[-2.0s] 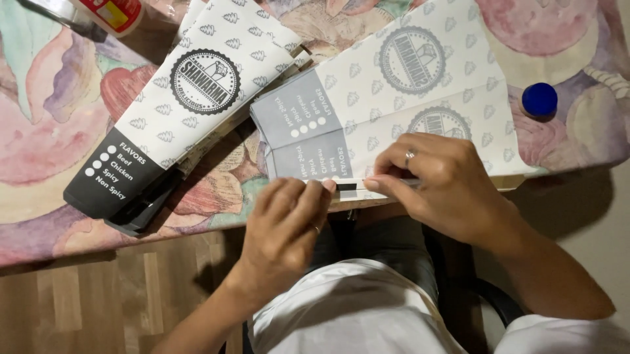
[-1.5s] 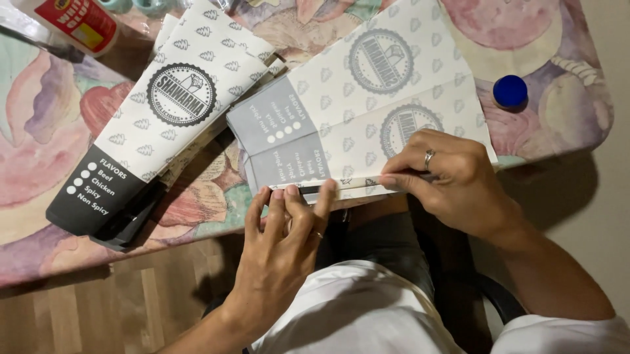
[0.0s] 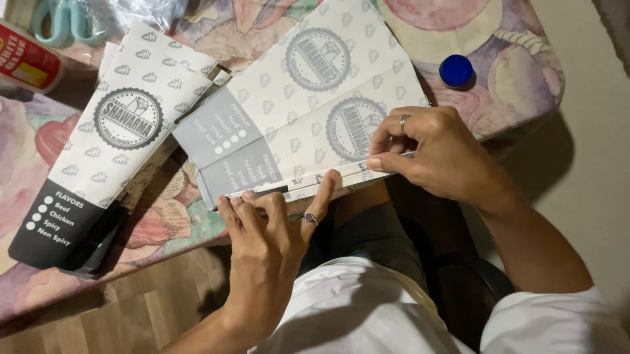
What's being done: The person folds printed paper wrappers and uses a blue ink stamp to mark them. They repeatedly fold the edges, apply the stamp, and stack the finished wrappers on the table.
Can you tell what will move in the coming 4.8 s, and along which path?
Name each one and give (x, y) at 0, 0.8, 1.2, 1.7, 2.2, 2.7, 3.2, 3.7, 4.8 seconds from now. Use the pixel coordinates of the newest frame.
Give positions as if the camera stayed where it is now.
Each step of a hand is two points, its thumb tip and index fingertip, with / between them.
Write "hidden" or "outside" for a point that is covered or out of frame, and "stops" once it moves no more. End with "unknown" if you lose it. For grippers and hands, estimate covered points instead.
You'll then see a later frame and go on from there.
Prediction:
round blue cap-like stamp: (456, 71) (456, 71) (457, 70) (361, 169) (350, 176) (366, 172) (312, 185) (258, 194) hidden
printed shawarma paper wrapper: (307, 114) (310, 111) (310, 114) (303, 113) (302, 116) (304, 117) (300, 120) (287, 122) (290, 118)
left hand: (239, 212)/(338, 175) (245, 206)/(327, 166) (244, 214)/(327, 171) (251, 209)/(325, 168) (248, 210)/(327, 170) (258, 207)/(325, 168) (257, 203)/(270, 190) (258, 198)/(257, 185) (305, 199)/(295, 191)
right hand: (368, 162)/(375, 158) (402, 154)/(420, 137) (439, 93)/(464, 70) (357, 185)/(346, 170) (344, 197)/(339, 175) (359, 195)/(351, 176) (311, 200)/(298, 189) (264, 190)/(248, 175) (323, 185)/(317, 175)

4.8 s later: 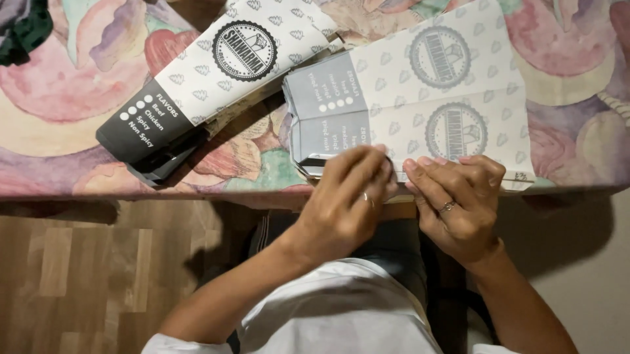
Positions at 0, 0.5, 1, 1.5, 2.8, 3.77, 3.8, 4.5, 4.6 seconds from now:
printed shawarma paper wrapper: (411, 102) (412, 103) (412, 104) (414, 104) (406, 106) (413, 116) stops
left hand: (399, 181)/(394, 170) (268, 152)/(269, 129) (318, 205)/(311, 166) (352, 191)/(350, 190) (387, 176)/(369, 138) (343, 131)/(339, 138) (342, 132)/(339, 139) (338, 140)/(327, 148) (336, 145)/(333, 142)
right hand: (406, 176)/(409, 165) (405, 177)/(405, 168) (409, 168)/(408, 165) (405, 171)/(411, 164) (441, 51)/(440, 39) (417, 158)/(417, 150) (422, 160)/(422, 151) (490, 175)/(487, 164) (490, 176)/(489, 164)

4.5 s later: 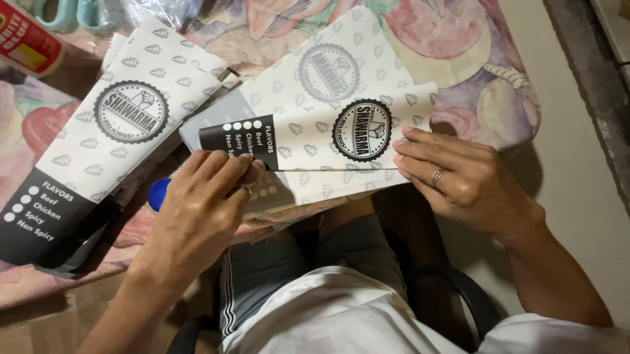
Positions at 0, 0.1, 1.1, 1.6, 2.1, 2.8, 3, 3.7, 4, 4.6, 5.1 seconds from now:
round blue cap-like stamp: (162, 195) (162, 195) (162, 195) (162, 195) (162, 195) (162, 195) (162, 195) (147, 198) (268, 122) (314, 99) (188, 142)
printed shawarma paper wrapper: (320, 136) (319, 135) (321, 135) (321, 136) (319, 136) (321, 137) (321, 138) (327, 133) (303, 142) (314, 140) (319, 143)
left hand: (253, 175)/(243, 187) (253, 180)/(248, 179) (275, 177)/(278, 169) (270, 175)/(280, 166) (271, 171)/(261, 184) (303, 183)/(306, 175) (306, 188)/(312, 164) (332, 195)/(338, 177) (306, 198)/(324, 166) (304, 199)/(325, 165) (310, 210)/(337, 179)
right hand: (403, 169)/(395, 161) (404, 169)/(397, 161) (409, 150)/(413, 158) (399, 156)/(402, 159) (408, 162)/(410, 158) (412, 166)/(412, 165) (424, 166)/(410, 166) (163, 220)/(147, 211) (278, 148)/(253, 129) (337, 124)/(306, 117) (219, 160)/(184, 162)

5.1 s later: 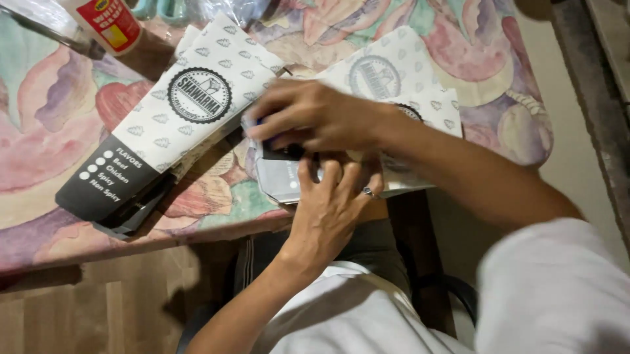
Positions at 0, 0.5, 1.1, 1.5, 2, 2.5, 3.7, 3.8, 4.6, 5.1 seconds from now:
round blue cap-like stamp: (260, 122) (477, 105) (494, 125) (495, 128) (495, 128) (495, 128) (397, 106) (439, 100) (289, 117) (481, 107)
printed shawarma paper wrapper: (366, 138) (365, 131) (368, 133) (367, 130) (381, 142) (359, 143) (353, 144) (353, 144) (343, 143) (358, 142)
left hand: (345, 200)/(377, 172) (340, 187)/(378, 155) (354, 159)/(365, 149) (353, 156)/(361, 155) (364, 137)/(377, 136) (355, 172)/(358, 170) (354, 196)/(372, 162) (353, 196)/(372, 160) (352, 194)/(362, 159) (355, 175)/(402, 155)
right hand: (274, 143)/(251, 140) (467, 113)/(468, 98) (482, 132)/(496, 114) (443, 167)/(448, 152) (463, 137)/(462, 131) (423, 170)/(420, 174) (394, 127)/(377, 115) (432, 126)/(425, 108) (309, 142)/(285, 129) (477, 111)/(483, 89)

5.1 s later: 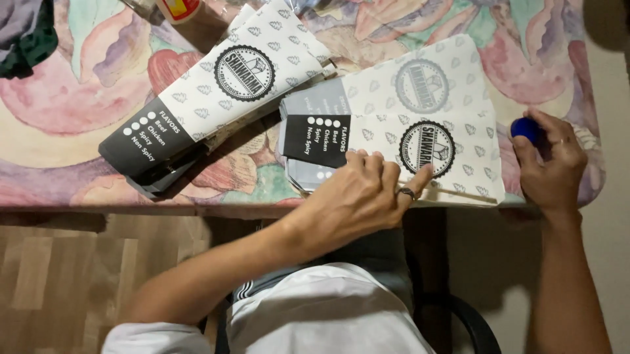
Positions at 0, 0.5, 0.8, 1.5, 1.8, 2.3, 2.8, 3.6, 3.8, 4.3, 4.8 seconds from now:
printed shawarma paper wrapper: (389, 145) (221, 74) (227, 81) (248, 91) stops
printed shawarma paper wrapper: (391, 110) (391, 110) (391, 110) (391, 110) (391, 110) (395, 125) stops
left hand: (379, 177)/(432, 165) (171, 46)/(189, 46) (233, 132)/(205, 104) (288, 120)/(266, 80) (353, 201)/(351, 170) (363, 184)/(359, 179) (356, 178)/(358, 179) (326, 178)/(319, 176) (325, 179)/(317, 174) (318, 170)/(306, 167) (321, 164)/(306, 166)
right hand: (521, 135)/(532, 113) (534, 138)/(533, 117) (454, 174)/(471, 159) (417, 196)/(421, 178) (419, 186)/(425, 177) (423, 178)/(425, 177) (379, 189)/(389, 180) (370, 183)/(373, 183) (373, 179)/(373, 179) (367, 177)/(375, 178) (366, 174)/(373, 175)

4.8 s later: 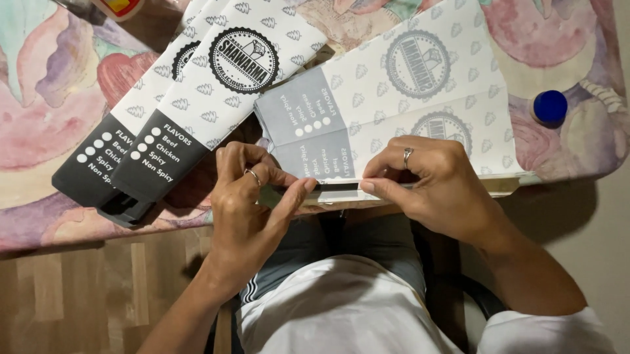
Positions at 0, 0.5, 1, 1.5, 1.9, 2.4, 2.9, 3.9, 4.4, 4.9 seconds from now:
round blue cap-like stamp: (550, 106) (550, 106) (550, 106) (550, 106) (550, 106) (550, 106) (550, 106) (550, 106) (516, 170) (518, 184)
printed shawarma paper wrapper: (390, 116) (392, 118) (396, 118) stops
left hand: (308, 178)/(292, 180) (330, 216)/(339, 186) (332, 206)/(370, 184) (319, 201)/(394, 183) (311, 198)/(428, 187) (337, 200)/(435, 185) (334, 200)/(436, 184) (332, 192)/(435, 185) stops
right hand: (360, 181)/(369, 183) (360, 181)/(383, 180) (407, 181)/(415, 181) (428, 184)/(441, 184) (440, 183)/(451, 178) (463, 181)/(474, 180) (464, 176)/(486, 176) (512, 158)/(520, 155) (496, 173)/(508, 166) (490, 197)/(509, 185)

